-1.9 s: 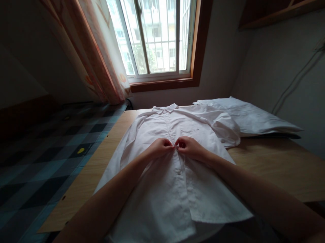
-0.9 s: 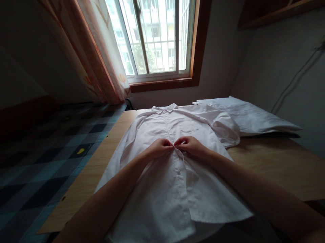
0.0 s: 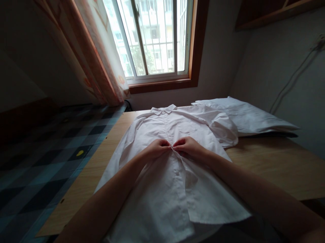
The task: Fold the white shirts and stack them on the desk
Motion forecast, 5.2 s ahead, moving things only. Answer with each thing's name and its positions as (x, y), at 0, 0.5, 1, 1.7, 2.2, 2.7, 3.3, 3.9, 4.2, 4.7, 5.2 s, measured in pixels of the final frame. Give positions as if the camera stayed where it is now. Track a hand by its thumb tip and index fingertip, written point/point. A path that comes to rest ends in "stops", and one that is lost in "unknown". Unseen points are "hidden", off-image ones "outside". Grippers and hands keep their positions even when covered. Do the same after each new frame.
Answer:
white button-up shirt: (172, 159) (172, 159) (171, 160) (172, 160) (171, 160) (171, 160) (171, 159) (172, 156) (171, 150) stops
left hand: (173, 149)/(171, 151) (169, 148)/(169, 153) (171, 147)/(168, 152) (171, 146)/(169, 151) (171, 145)/(168, 151) (173, 148)/(168, 151) (172, 143)/(173, 135) (174, 145)/(174, 136) (173, 139)/(173, 131) (174, 151)/(180, 145) (173, 155)/(181, 150)
right hand: (173, 150)/(173, 150) (173, 150)/(171, 150) (172, 150)/(171, 149) (171, 146)/(173, 150) (172, 144)/(174, 148) (172, 144)/(174, 150) (180, 138)/(180, 135) unknown

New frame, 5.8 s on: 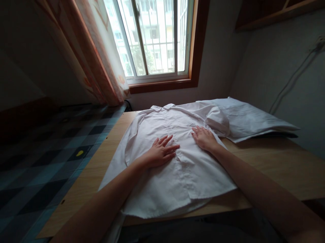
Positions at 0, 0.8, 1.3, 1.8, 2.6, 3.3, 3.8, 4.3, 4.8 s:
left hand: (175, 155)/(179, 147) (169, 133)/(168, 127) (161, 129)/(158, 125) (159, 124)/(159, 119) (159, 118)/(155, 116) (156, 116)/(152, 114) (175, 121)/(174, 118) (173, 125)/(170, 118) (170, 143)/(167, 136)

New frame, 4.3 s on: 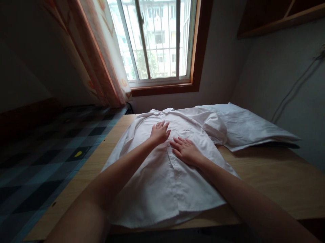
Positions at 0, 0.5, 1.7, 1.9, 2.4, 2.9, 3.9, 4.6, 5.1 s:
left hand: (170, 131)/(168, 123) (165, 149)/(164, 141) (168, 171)/(170, 165) (168, 171)/(171, 165) (171, 168)/(171, 166) (172, 167)/(170, 166) (172, 168)/(170, 167) (172, 166)/(169, 171) (173, 166)/(168, 170)
right hand: (173, 150)/(170, 143) (173, 150)/(170, 142) (175, 170)/(176, 168) (178, 167)/(177, 168) (178, 167)/(176, 170) (175, 166)/(175, 167) (176, 166)/(175, 168) (174, 165)/(173, 166) (173, 165)/(172, 165)

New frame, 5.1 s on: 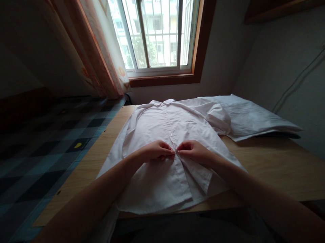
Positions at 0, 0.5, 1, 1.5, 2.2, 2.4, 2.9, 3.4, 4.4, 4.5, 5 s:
left hand: (178, 154)/(172, 159) (178, 155)/(173, 158) (178, 154)/(173, 159) (180, 149)/(172, 159) (175, 154)/(172, 155) (176, 153)/(172, 153) (175, 154)/(172, 151) (176, 152)/(171, 146) (176, 155)/(173, 146) (177, 154)/(173, 146) (170, 144)/(170, 140)
right hand: (178, 153)/(176, 154) (175, 155)/(175, 155) (178, 155)/(174, 155) (178, 154)/(174, 154) (177, 155)/(174, 156) (176, 155)/(175, 156) (175, 155)/(176, 156) (176, 150)/(178, 156) (176, 150)/(179, 156) (176, 150)/(179, 157) (176, 152)/(180, 160)

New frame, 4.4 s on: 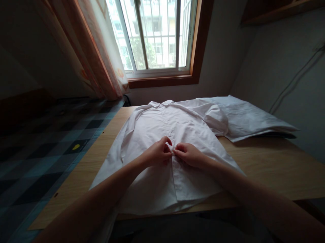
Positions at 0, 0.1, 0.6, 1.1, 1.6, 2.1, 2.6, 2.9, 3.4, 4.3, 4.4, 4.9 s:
left hand: (174, 156)/(171, 147) (175, 155)/(171, 147) (168, 146)/(168, 141) (175, 153)/(178, 143) (173, 162)/(181, 162) (176, 172)/(189, 165) (176, 176)/(190, 167) (177, 181)/(191, 168) (177, 189)/(191, 174) stops
right hand: (174, 152)/(177, 157) (174, 151)/(177, 158) (174, 153)/(178, 161) (182, 146)/(181, 138) (200, 150)/(196, 139) (215, 138)/(219, 142) (220, 140)/(222, 143) (193, 137)/(189, 136) (189, 135)/(189, 128) (170, 133)/(170, 127) (174, 129)/(174, 124) (184, 120)/(186, 116)

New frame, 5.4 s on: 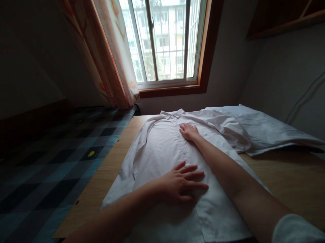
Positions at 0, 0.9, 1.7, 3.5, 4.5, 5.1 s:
white button-up shirt: (184, 165) (184, 167) (187, 167) (192, 168) (189, 167) (188, 167)
right hand: (180, 129)/(180, 126) (180, 133)/(180, 127) (184, 148)/(182, 141) (185, 144)/(183, 141) (192, 146)/(197, 149) (196, 142)/(198, 145)

